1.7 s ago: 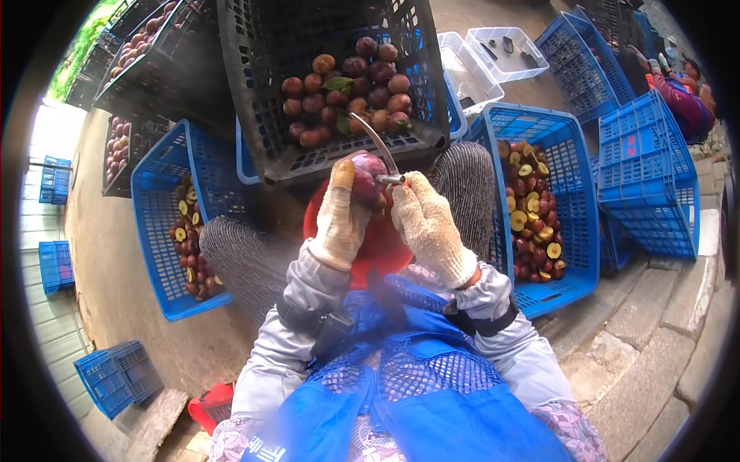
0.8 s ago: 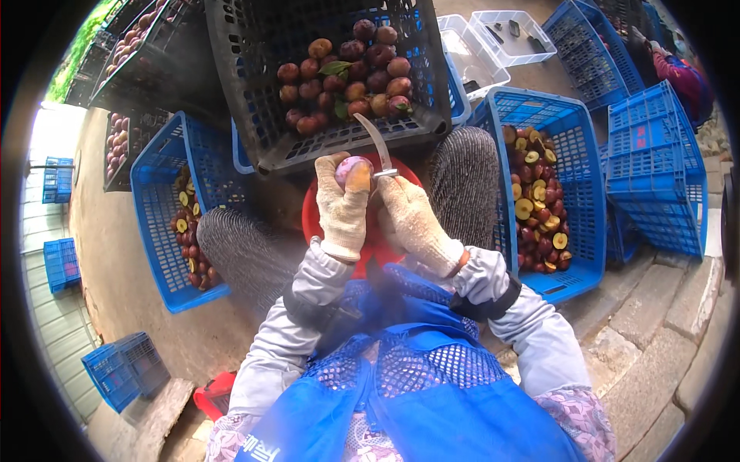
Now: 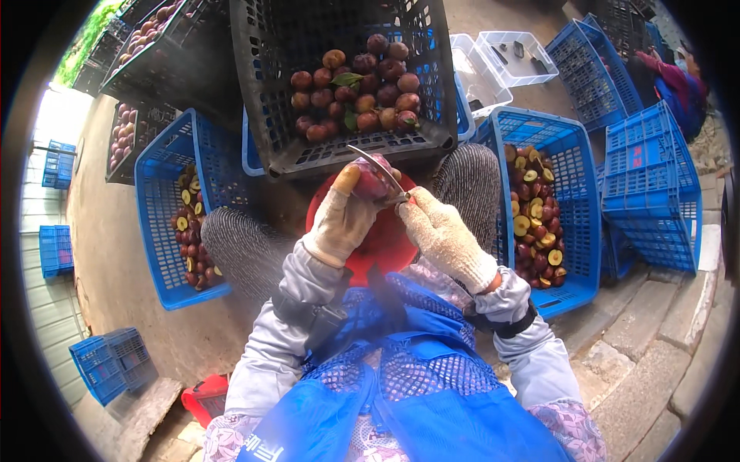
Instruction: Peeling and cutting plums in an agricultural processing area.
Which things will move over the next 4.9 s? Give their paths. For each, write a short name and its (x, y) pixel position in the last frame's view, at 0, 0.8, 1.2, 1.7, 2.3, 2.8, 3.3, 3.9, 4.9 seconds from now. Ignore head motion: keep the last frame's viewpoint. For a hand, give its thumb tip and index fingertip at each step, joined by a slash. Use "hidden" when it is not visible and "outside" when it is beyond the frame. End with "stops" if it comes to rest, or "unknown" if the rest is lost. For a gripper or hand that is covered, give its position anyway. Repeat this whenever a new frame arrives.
red-handled curved knife: (393, 187) (398, 192) (402, 189) (396, 191) (406, 211) (405, 217) (389, 132) (413, 139) (413, 139)
purple plum: (371, 179) (380, 183) (390, 185) (385, 189) (380, 192) (364, 195) (346, 162) (372, 168) (389, 203)
left hand: (342, 167)/(378, 157) (368, 176)/(395, 167) (409, 206)/(403, 175) (386, 198)/(396, 173) (392, 213)/(372, 167) (374, 220)/(360, 176) (321, 159)/(346, 153) (363, 153)/(375, 154) (383, 178)/(402, 205)
right hand: (406, 219)/(401, 213) (402, 215)/(399, 207) (405, 215)/(404, 212) (403, 219)/(406, 217) (408, 229)/(410, 226) (414, 235)/(419, 231) (398, 134)/(405, 134) (373, 150)/(383, 157) (374, 193)/(376, 185)

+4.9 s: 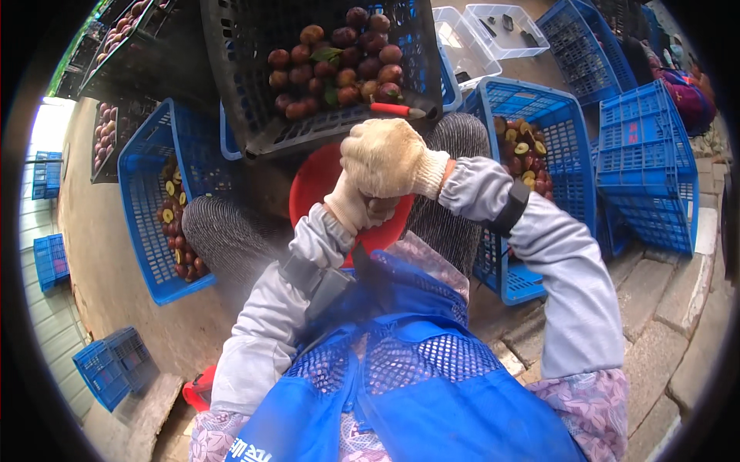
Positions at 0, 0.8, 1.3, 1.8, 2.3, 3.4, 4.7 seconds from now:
red-handled curved knife: (399, 111) (399, 111) (399, 111) (499, 93) (520, 127) (363, 120) (382, 140)
purple plum: (372, 179) (340, 169) hidden hidden hidden hidden hidden
reddish plum: (388, 92) (388, 92) (388, 92) (388, 92) (392, 100) (346, 149) (346, 155)
left hand: (366, 153)/(386, 180) (301, 143)/(353, 143) (320, 96)/(337, 98) (378, 80)/(372, 85) (394, 104)/(374, 83) (360, 153)/(353, 126) (314, 145)/(333, 128)
right hand: (355, 168)/(357, 160) (268, 142)/(255, 100) (484, 115)/(486, 98) (518, 101)/(502, 100) (521, 139)/(509, 137) (367, 156)/(380, 151) (381, 162)/(381, 159)

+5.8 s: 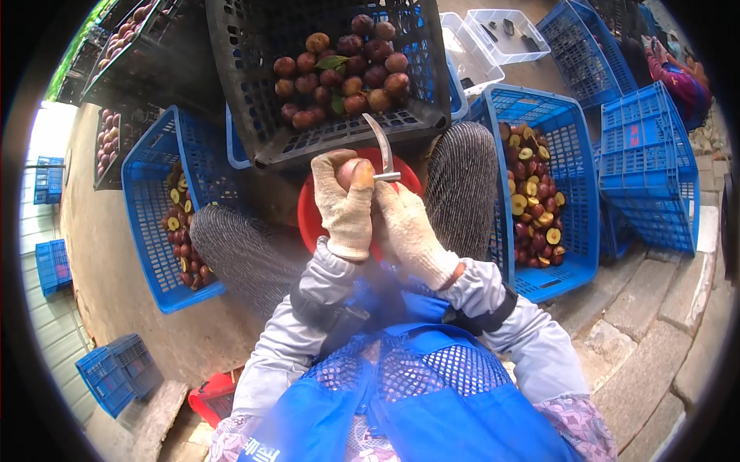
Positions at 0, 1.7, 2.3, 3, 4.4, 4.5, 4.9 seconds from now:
red-handled curved knife: (387, 167) (388, 163) (422, 160) (391, 181) (387, 181) (395, 190) (392, 202)
reddish plum: (354, 174) (364, 168) (366, 155) (368, 165) (381, 183) (378, 187) (360, 190)
left hand: (369, 166)/(352, 157) (350, 166)/(366, 152) (336, 152)/(372, 141) (363, 168)/(368, 148) (384, 194)/(399, 174) (396, 207)/(388, 173) (371, 209)/(362, 165)
right hand: (379, 186)/(370, 195) (390, 189)/(393, 184) (441, 167)/(418, 206) (397, 219)/(394, 212) (395, 214)/(389, 216) (401, 216)/(398, 218) (402, 219)/(413, 222)

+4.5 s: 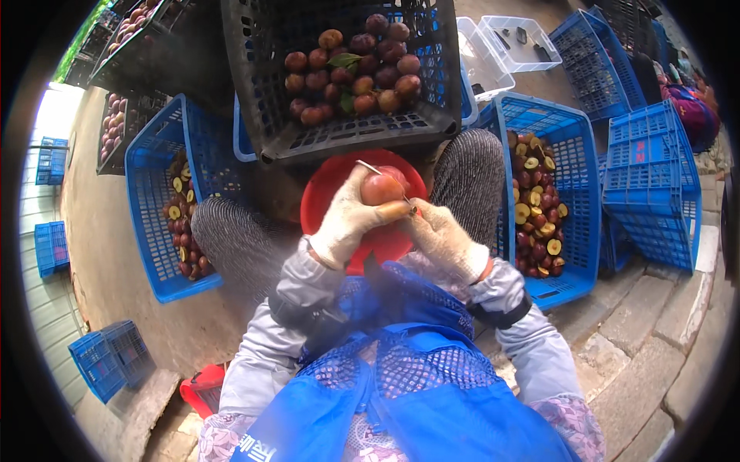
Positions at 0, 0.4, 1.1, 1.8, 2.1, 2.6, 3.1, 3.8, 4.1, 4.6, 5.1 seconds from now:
red-handled curved knife: (399, 191) (396, 203) (446, 171) (395, 108) (395, 108) (395, 108) (395, 108) (388, 108) (383, 118) (472, 113) (530, 123)
reddish plum: (384, 187) (366, 190) (322, 158) (351, 150) (366, 157) (369, 185) (388, 198) hidden hidden hidden hidden
left hand: (400, 208)/(394, 173) (375, 209)/(368, 165) (332, 184)/(327, 144) (334, 134)/(351, 132) (353, 143)/(367, 143) (362, 153)/(382, 156) (379, 162)/(408, 187) (172, 141)/(164, 130) (346, 91)/(344, 87) (375, 107)/(356, 98) (370, 99)/(368, 92)
right hand: (405, 218)/(401, 219) (406, 220)/(416, 224) (454, 205)/(454, 215) (354, 133)/(357, 136) (369, 136)/(373, 148) (362, 163)/(370, 160) (434, 130)/(416, 144) (416, 102)/(413, 101) (402, 115)/(401, 108) (512, 128)/(504, 130) (522, 131)/(510, 125)

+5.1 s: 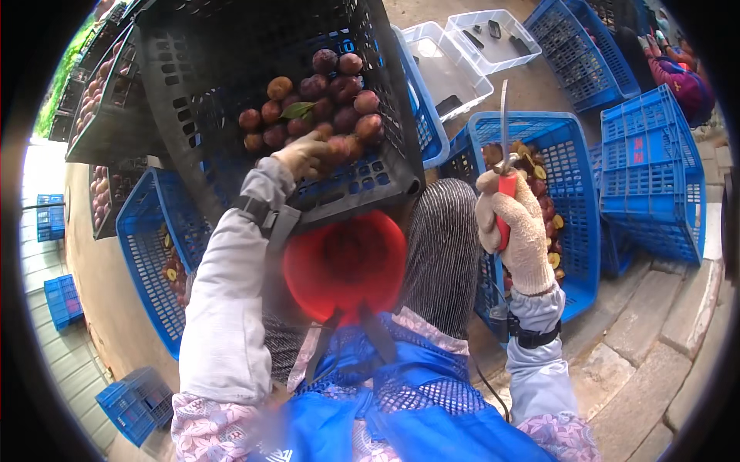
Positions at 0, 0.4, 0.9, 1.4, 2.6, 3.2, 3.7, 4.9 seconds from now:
red-handled curved knife: (505, 171) (402, 190) (352, 241) (357, 247) (354, 259) (351, 257) (350, 257) (353, 280)
red-orange plum: (335, 148) (308, 211) (312, 268) (327, 264) (332, 264) (327, 272) (322, 271) (331, 268)
left hand: (332, 151)/(332, 138) (269, 202)/(320, 163) (279, 267)/(316, 228) (301, 255)/(330, 230) (303, 250)/(332, 235) (323, 260)/(332, 247) (332, 263)/(331, 250) (287, 263)/(349, 246)
right hand: (493, 193)/(480, 181) (407, 220)/(401, 207) (352, 273)/(350, 273) (361, 279)/(365, 269) (357, 285)/(360, 279) (354, 280)/(363, 270) (352, 268)/(351, 284) (353, 299)/(357, 282)

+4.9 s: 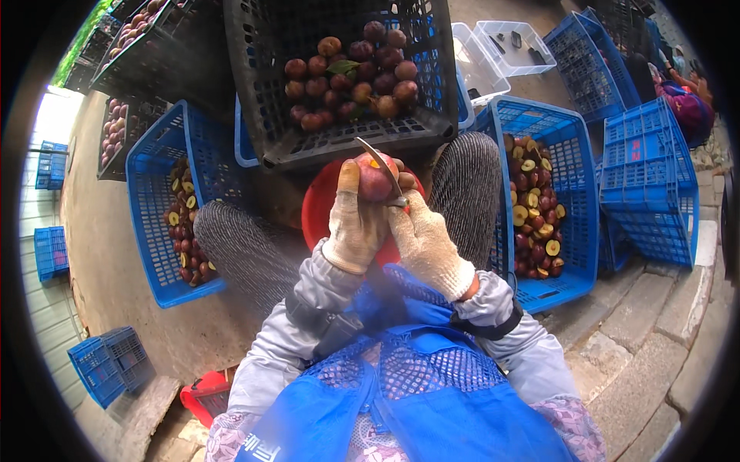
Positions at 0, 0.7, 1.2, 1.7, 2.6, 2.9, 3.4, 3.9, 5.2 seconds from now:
red-handled curved knife: (394, 188) (395, 185) (387, 172) (388, 176) (405, 214) (442, 214) (393, 113) (413, 120) (413, 120)
red-orange plum: (375, 177) (381, 178) (385, 179) (388, 183) (367, 200) (321, 177) (343, 164) (348, 159) (326, 175)
left hand: (334, 164)/(393, 162) (381, 175)/(395, 168) (393, 191)/(404, 167) (396, 187)/(400, 170) (384, 227)/(362, 180) (347, 203)/(327, 164) (313, 144)/(339, 149) (342, 144)/(349, 147) (300, 142)/(332, 152)
right hand: (391, 210)/(394, 199) (393, 214)/(394, 206) (394, 210)/(393, 197) (402, 215)/(400, 200) (408, 231)/(419, 222) (442, 231)/(450, 226) (406, 118)/(402, 110) (352, 135)/(357, 144) (488, 159)/(490, 148)

